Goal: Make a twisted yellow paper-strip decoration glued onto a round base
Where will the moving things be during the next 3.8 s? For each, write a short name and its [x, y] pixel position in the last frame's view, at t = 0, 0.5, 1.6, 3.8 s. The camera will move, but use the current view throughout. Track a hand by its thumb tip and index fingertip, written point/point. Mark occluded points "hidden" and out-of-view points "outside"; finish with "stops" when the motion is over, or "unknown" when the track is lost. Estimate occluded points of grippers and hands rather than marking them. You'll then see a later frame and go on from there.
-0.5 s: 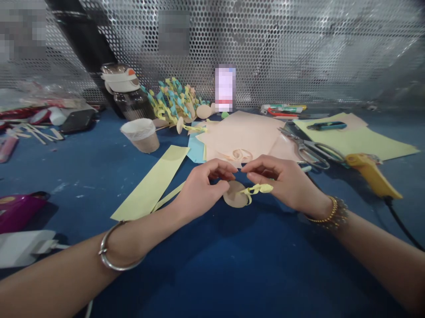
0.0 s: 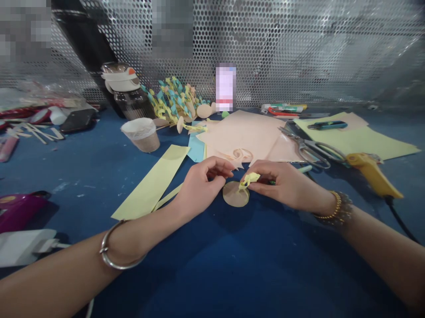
left hand: [219, 181]/[234, 171] [239, 191]/[244, 181] [238, 185]/[239, 187] [195, 123]/[191, 118]
right hand: [247, 186]/[243, 185] [248, 185]/[242, 185] [250, 172]/[243, 176] [237, 185]/[228, 182]

